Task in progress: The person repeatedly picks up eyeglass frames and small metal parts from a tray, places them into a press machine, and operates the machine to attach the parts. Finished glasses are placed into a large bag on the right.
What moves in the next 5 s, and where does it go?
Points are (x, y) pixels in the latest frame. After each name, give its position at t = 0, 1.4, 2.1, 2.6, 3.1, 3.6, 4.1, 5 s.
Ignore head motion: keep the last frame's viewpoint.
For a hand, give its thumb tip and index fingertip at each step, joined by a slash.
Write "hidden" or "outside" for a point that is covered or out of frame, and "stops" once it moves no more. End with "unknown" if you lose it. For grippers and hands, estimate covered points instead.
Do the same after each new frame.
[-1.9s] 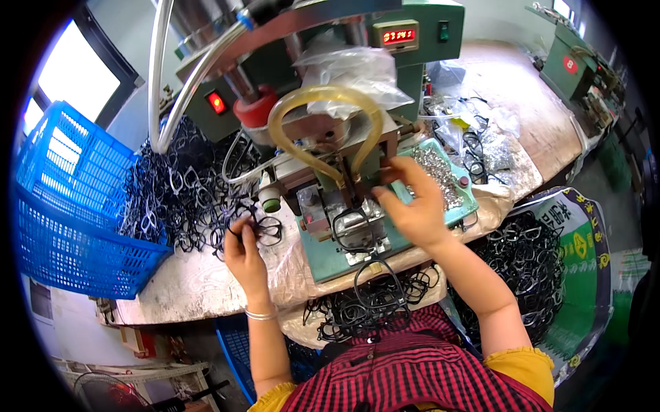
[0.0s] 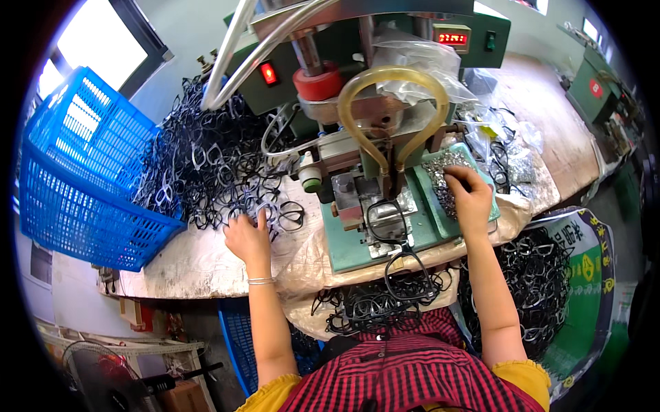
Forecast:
black eyeglass frame: hidden hidden hidden hidden (260, 231) (228, 233) (386, 249) (404, 247)
left hand: (259, 214)/(250, 226) (394, 260)/(396, 252) (307, 297)/(305, 289) (275, 229)/(272, 220) (251, 222)/(258, 224) (254, 205)/(255, 189) (402, 234)/(410, 242) (226, 201)/(223, 204)
right hand: (448, 180)/(448, 172) (437, 195)/(440, 178) (477, 184)/(476, 179) (450, 181)/(451, 174) (439, 195)/(439, 186) (396, 195)/(408, 159) (443, 191)/(450, 178) (453, 173)/(453, 167)

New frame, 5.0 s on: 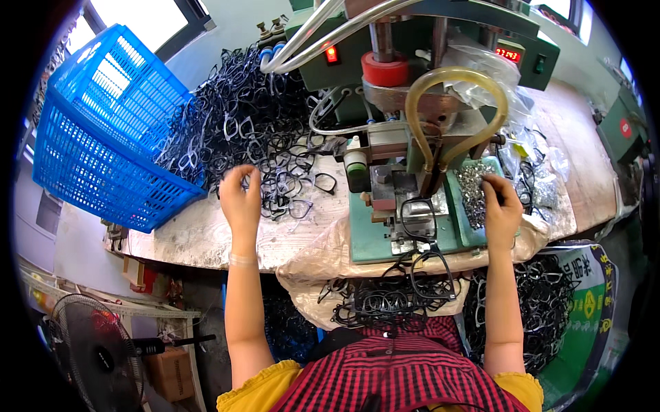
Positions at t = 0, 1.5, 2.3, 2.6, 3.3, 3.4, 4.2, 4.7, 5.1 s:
black eyeglass frame: hidden hidden hidden hidden (281, 188) (291, 191) (427, 255) (429, 250) (429, 250)
left hand: (257, 170)/(253, 174) (418, 256)/(425, 251) outside (219, 338)/(201, 313) (283, 186)/(281, 188) (284, 196)/(284, 201) (430, 264)/(438, 251) (347, 269)/(346, 260) (303, 196)/(310, 186)
right hand: (486, 185)/(487, 179) (459, 198)/(464, 178) (489, 191)/(491, 184) (488, 196)/(490, 189) (444, 192)/(450, 177) (440, 194)/(452, 173) (488, 207)/(493, 199) (517, 205)/(516, 198) (486, 174)/(485, 167)

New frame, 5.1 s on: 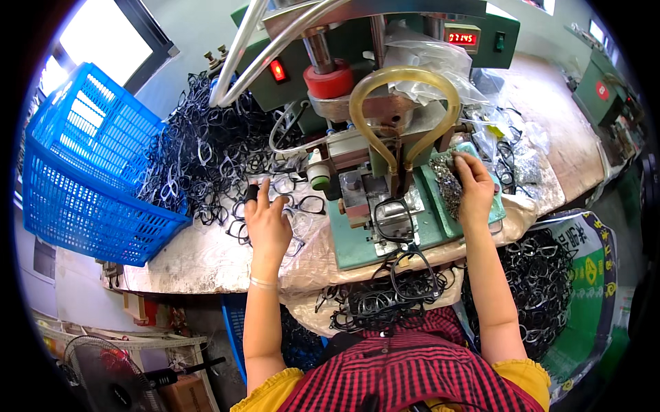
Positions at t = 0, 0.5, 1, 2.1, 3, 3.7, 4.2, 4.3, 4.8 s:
clear eyeglass frame: hidden (240, 208) (223, 225) (407, 253) (407, 253) (407, 253) hidden hidden hidden
black eyeglass frame: hidden hidden hidden hidden (267, 200) (265, 183) (402, 253) stops
left hand: (279, 215)/(284, 203) (239, 198)/(250, 202) (222, 218)/(236, 218) (364, 284)/(372, 281) (265, 202)/(264, 212) (275, 199)/(282, 181) (408, 260)/(414, 251) (407, 259)/(413, 249) (214, 264)/(212, 253)
right hand: (458, 161)/(456, 155) (468, 208)/(467, 198) (405, 192)/(413, 161) (466, 175)/(466, 170) (470, 210)/(469, 201) (399, 197)/(408, 167) (465, 194)/(469, 186) (456, 195)/(459, 189) (466, 186)/(468, 182)

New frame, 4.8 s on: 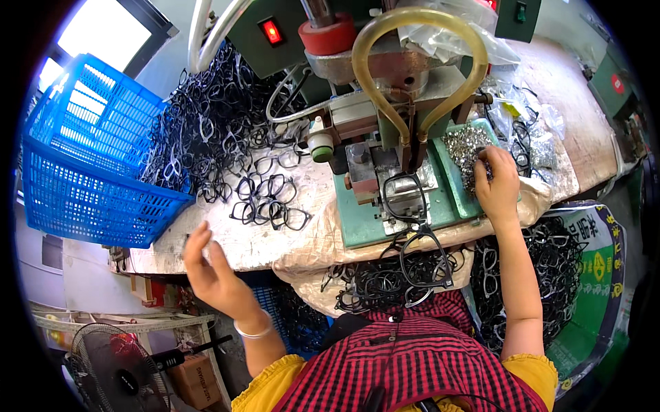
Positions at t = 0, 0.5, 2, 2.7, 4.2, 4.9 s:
black eyeglass frame: hidden (266, 186) (396, 229) (405, 227) hidden hidden
black eyeglass frame: (271, 215) (271, 215) (271, 215) (269, 214) (410, 232) (405, 231)
left hand: (212, 244)/(210, 233) (275, 194)/(275, 189) (412, 238)/(418, 228) (276, 197)/(277, 187) (398, 244)/(410, 241) (280, 209)/(278, 202)
right hand: (479, 162)/(481, 158) (491, 177)/(494, 170) (445, 140)/(445, 135) (465, 138)/(463, 132) (474, 170)/(477, 165) (473, 141)/(473, 135)

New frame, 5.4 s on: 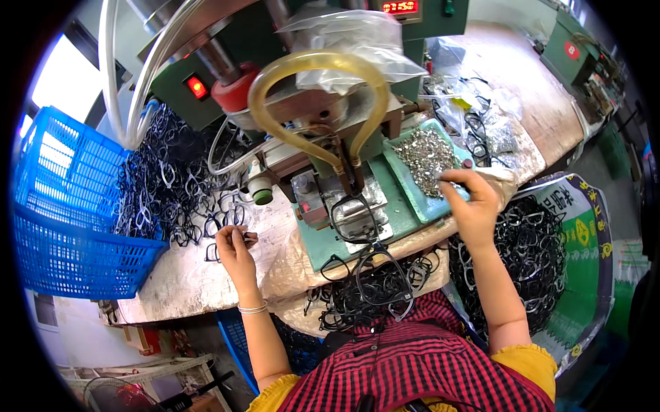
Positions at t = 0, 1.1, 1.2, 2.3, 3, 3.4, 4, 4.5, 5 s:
clear eyeglass frame: (235, 241) (367, 252) (368, 250) (367, 247) (367, 247) hidden hidden hidden hidden
black eyeglass frame: hidden hidden hidden (205, 230) (239, 233) (368, 255) (368, 246) stops
black eyeglass frame: hidden hidden hidden hidden hidden hidden hidden (178, 224) (227, 230)
left hand: (236, 230)/(238, 226) (368, 225)/(383, 239) (369, 225)/(384, 239) (206, 228)/(204, 219) (240, 241)/(241, 228) (368, 258)/(374, 247) (252, 265)/(241, 244) (177, 217)/(177, 225) (238, 209)/(236, 215)
right hand: (443, 187)/(443, 178) (427, 173)/(430, 167) (425, 173)/(428, 167) (470, 194)/(471, 185) (361, 187)/(372, 147) (414, 176)/(413, 159) (457, 166)/(454, 159) (440, 159)/(440, 152) (399, 178)/(397, 163)

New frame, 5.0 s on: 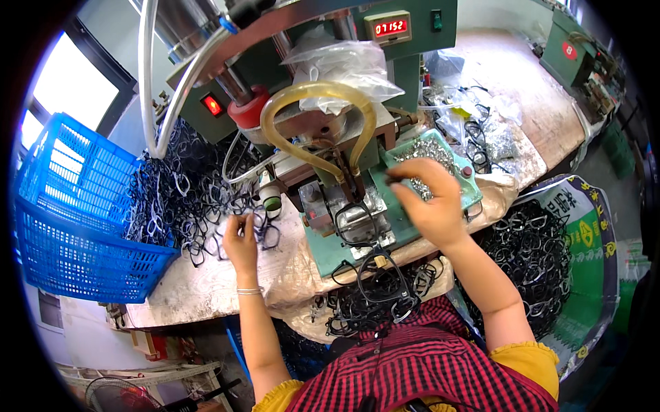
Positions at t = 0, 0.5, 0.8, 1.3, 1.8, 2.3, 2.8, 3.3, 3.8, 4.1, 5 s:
black eyeglass frame: (239, 235) (303, 258) (367, 242) (369, 250) (369, 250) (369, 250) (369, 250) hidden hidden hidden hidden
black eyeglass frame: hidden (252, 250) (252, 250) (252, 250) (252, 250) (252, 250) (255, 232) (371, 239) (366, 245) (372, 251) (372, 251)
left hand: (251, 216)/(248, 221) (348, 280)/(312, 290) (407, 282)/(389, 287) (394, 336)/(397, 319) outside (239, 271)/(236, 264) (211, 247)/(228, 240) (412, 277)/(387, 274) (401, 293)/(381, 274) (307, 216)/(293, 204) (244, 253)/(241, 249)
right hand: (403, 187)/(401, 172) (362, 198)/(374, 155) (414, 183)/(414, 165) (446, 176)/(448, 167) (441, 171)/(440, 163) (426, 196)/(424, 186) (365, 193)/(372, 158) (419, 184)/(421, 168) (438, 165)/(441, 162) (440, 166)/(438, 157) (385, 187)/(386, 167)

